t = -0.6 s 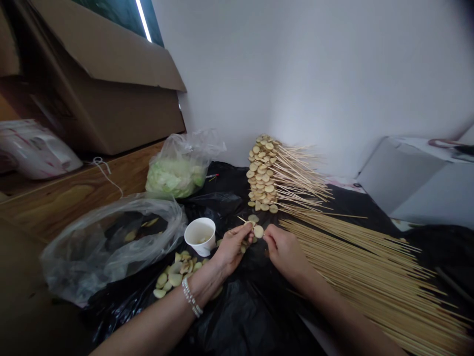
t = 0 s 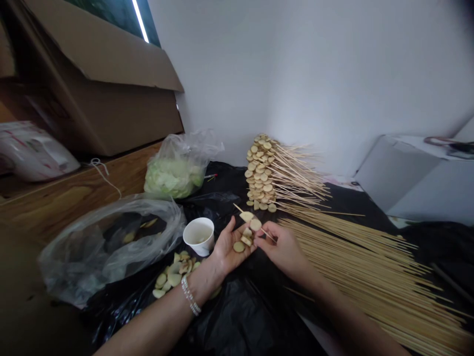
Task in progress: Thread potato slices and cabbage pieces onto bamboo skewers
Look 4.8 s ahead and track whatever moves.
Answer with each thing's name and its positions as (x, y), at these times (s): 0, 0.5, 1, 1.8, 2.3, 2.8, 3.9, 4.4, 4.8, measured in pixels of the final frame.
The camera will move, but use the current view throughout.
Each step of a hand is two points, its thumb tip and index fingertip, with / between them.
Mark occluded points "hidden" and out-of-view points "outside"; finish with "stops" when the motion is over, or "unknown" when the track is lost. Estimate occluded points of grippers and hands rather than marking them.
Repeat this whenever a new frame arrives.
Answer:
bamboo skewer with potato slices: (256, 224) (254, 227) (261, 221) (277, 225) (275, 229) (274, 230) (269, 229) (267, 231) (266, 232)
pale potato slice: (247, 217) (244, 220) (252, 212) (265, 221) (264, 226) (263, 227) (259, 225) stops
small potato slice: hidden (249, 238) (254, 228) (247, 221) stops
left hand: (236, 218)/(256, 220) (239, 218)/(258, 221) (256, 238)/(256, 227) (246, 224)/(247, 218) (244, 223)/(246, 218) (245, 222)/(246, 221) stops
right hand: (257, 240)/(258, 240) (257, 237)/(256, 241) (262, 230)/(261, 233) (285, 228)/(282, 235) (285, 229)/(281, 239) (283, 231)/(279, 239) (279, 230)/(280, 241) (276, 233)/(278, 243) (274, 233)/(275, 243)

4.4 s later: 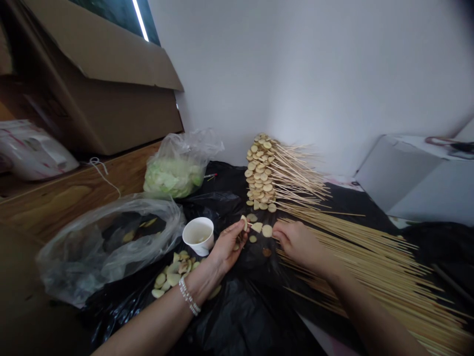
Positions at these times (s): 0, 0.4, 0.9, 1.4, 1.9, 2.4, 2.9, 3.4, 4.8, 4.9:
bamboo skewer with potato slices: (267, 230) (266, 231) (265, 231) (263, 231) (261, 228) (287, 183) (294, 138) (276, 138) hidden hidden
pale potato slice: (257, 226) (256, 227) (255, 228) (253, 227) (252, 221) (279, 175) (289, 132) hidden hidden hidden
small potato slice: (244, 222) (244, 222) (244, 223) (245, 221) (243, 217) (271, 168) (283, 127) hidden hidden hidden
left hand: (247, 222)/(246, 223) (248, 222)/(247, 223) (248, 223)/(247, 223) (249, 224)/(248, 223) (252, 227)/(252, 223) (251, 227)/(252, 223) (251, 228)/(251, 224) (250, 228)/(250, 224) (237, 214)/(259, 218) (238, 215)/(260, 219)
right hand: (276, 232)/(278, 242) (274, 232)/(275, 243) (272, 233)/(273, 243) (271, 233)/(273, 243) (269, 230)/(269, 239) (297, 194)/(294, 195) (304, 144)/(300, 145) (282, 141)/(280, 142) (255, 238)/(247, 235) (257, 235)/(250, 235)

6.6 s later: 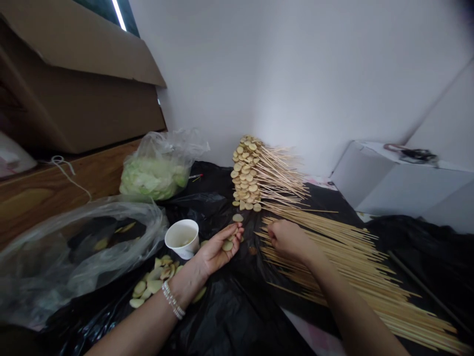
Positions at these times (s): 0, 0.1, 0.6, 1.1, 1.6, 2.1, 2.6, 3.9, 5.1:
bamboo skewer: (267, 230) (266, 230) (257, 223) (249, 223) (247, 223) (246, 226) (246, 229) stops
left hand: (236, 227)/(239, 224) (236, 227)/(239, 224) (233, 225)/(238, 222) (234, 227)/(238, 218) (233, 227)/(235, 217) (232, 226)/(232, 218) (235, 225)/(230, 219) (236, 224)/(234, 225) (240, 228)/(238, 228)
right hand: (274, 235)/(274, 240) (274, 234)/(274, 239) (267, 228)/(263, 229) (257, 226)/(254, 228) (257, 228)/(252, 229) (258, 230)/(253, 234) (259, 236)/(255, 239) (257, 238)/(252, 240) (256, 239)/(250, 240)

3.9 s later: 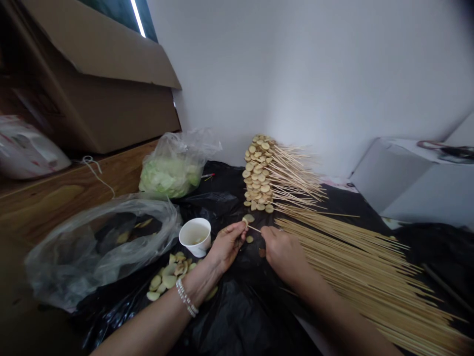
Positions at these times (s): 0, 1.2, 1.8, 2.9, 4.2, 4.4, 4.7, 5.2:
bamboo skewer: (256, 229) (256, 232) (257, 232) (256, 230) (253, 216) (254, 229) (242, 243) (255, 226)
half-round potato slice: (245, 223) (248, 226) (250, 225) (244, 221) (257, 221) (251, 227) (242, 242) (252, 226)
left hand: (248, 224)/(247, 225) (252, 228)/(250, 229) (254, 230)/(252, 230) (249, 224)/(247, 225) (242, 222)/(253, 224) (237, 218)/(254, 220) stops
right hand: (270, 239)/(264, 241) (268, 241)/(262, 241) (267, 241)/(262, 242) (269, 240)/(263, 241) (264, 228)/(262, 237) (255, 239)/(256, 244) (249, 261)/(251, 260) (259, 236)/(261, 246)

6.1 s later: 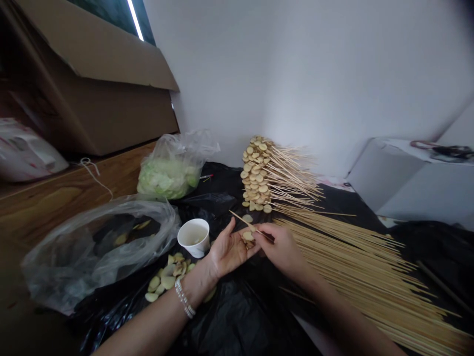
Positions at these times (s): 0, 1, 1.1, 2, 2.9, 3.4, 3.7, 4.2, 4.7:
bamboo skewer: (250, 225) (262, 218) (262, 220) (264, 227) (263, 228) stops
handful of potato slices: (248, 238) (239, 238) (239, 239) (237, 238) (236, 238) (236, 238) (236, 238) hidden hidden
half-round potato slice: (252, 227) (266, 219) (266, 222) (270, 229) (268, 230) (268, 230) (267, 231) stops
thin potato slice: (248, 236) (245, 226) (244, 228) (245, 225) (244, 224) (244, 225) stops
left hand: (238, 219)/(258, 225) (244, 228)/(244, 219) (243, 228)/(243, 219) (243, 227)/(243, 218) (241, 225)/(242, 218) (242, 225)/(242, 219) (242, 224)/(242, 219) (244, 225)/(244, 221) (241, 222)/(242, 222)
right hand: (255, 233)/(251, 237) (275, 227)/(272, 237) (278, 228)/(273, 236) (281, 230)/(274, 234) (279, 232)/(272, 236) (280, 232)/(273, 236) (277, 232)/(271, 238) (276, 232)/(270, 239) (273, 231)/(268, 238)

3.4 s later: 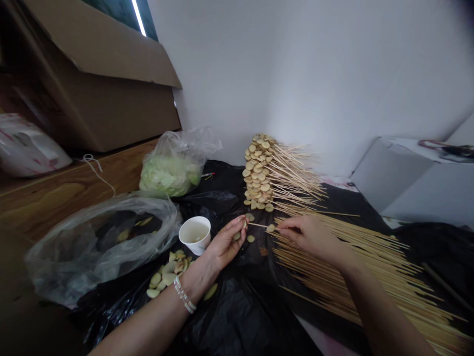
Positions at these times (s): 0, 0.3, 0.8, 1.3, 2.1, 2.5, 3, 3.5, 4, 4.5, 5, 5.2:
bamboo skewer: (264, 226) (263, 227) (262, 228) (261, 227) (257, 228) stops
half-round potato slice: (270, 228) (268, 229) (267, 229) (266, 229) (262, 229) (261, 228) (260, 229) (259, 230) (258, 232) (258, 231) (257, 228) (256, 227)
left hand: (243, 224)/(243, 217) (244, 223)/(244, 218) (246, 224)/(245, 220) (243, 220)/(244, 221) (244, 221)/(243, 222) stops
right hand: (282, 231)/(275, 235) (279, 231)/(272, 237) (278, 231)/(272, 238) (275, 230)/(270, 237) (272, 232)/(271, 244) (271, 231)/(270, 242) (270, 233)/(267, 241) stops

